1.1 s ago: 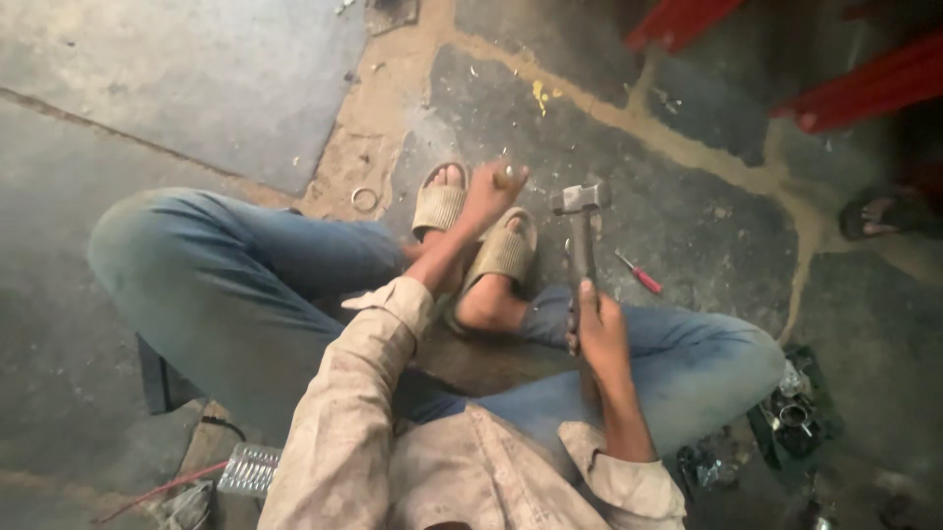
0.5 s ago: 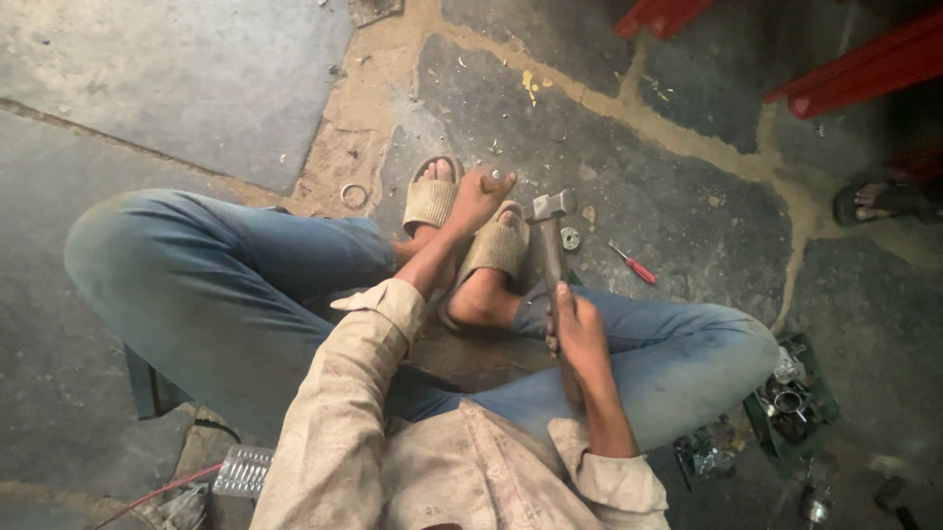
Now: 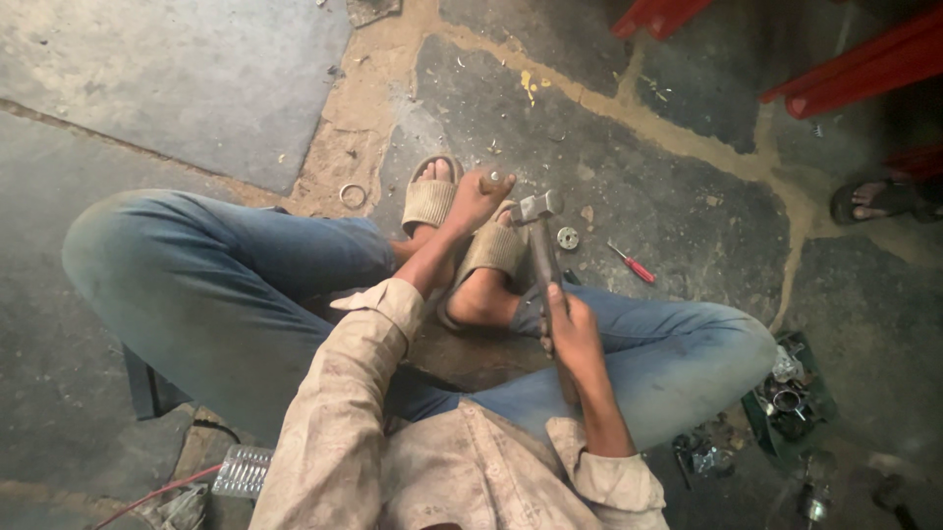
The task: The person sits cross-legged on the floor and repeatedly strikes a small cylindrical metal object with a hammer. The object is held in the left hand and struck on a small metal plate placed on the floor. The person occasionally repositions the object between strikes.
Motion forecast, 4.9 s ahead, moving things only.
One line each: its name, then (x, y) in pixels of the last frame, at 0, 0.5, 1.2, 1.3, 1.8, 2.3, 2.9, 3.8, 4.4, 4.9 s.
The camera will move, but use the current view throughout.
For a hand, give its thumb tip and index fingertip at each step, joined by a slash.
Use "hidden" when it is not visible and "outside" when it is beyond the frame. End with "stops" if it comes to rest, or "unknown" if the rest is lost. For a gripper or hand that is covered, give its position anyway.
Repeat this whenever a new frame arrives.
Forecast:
hammer with wooden handle: (545, 268) (774, 174) (618, 222) (825, 267) (669, 228) (567, 256) (562, 299) (551, 302) (616, 247) (587, 284)
cylindrical metal punch: (492, 181) (505, 182) (509, 185) (511, 187) (513, 188) (536, 223) (468, 159) (477, 173) (510, 188) (434, 155)
left hand: (512, 180)/(497, 192) (520, 181)/(508, 187) (519, 187)/(514, 186) (520, 189)/(516, 183) (529, 189)/(523, 166) (536, 221)/(539, 197) (492, 157)/(479, 176) (499, 171)/(489, 186) (521, 187)/(513, 186) (461, 146)/(453, 158)
right hand: (557, 291)/(546, 317) (667, 258)/(682, 249) (619, 268)/(613, 288) (728, 282)/(691, 289) (662, 273)/(641, 295) (567, 284)/(549, 312) (579, 307)/(553, 333) (566, 308)/(541, 335) (617, 284)/(605, 301) (579, 290)/(570, 316)

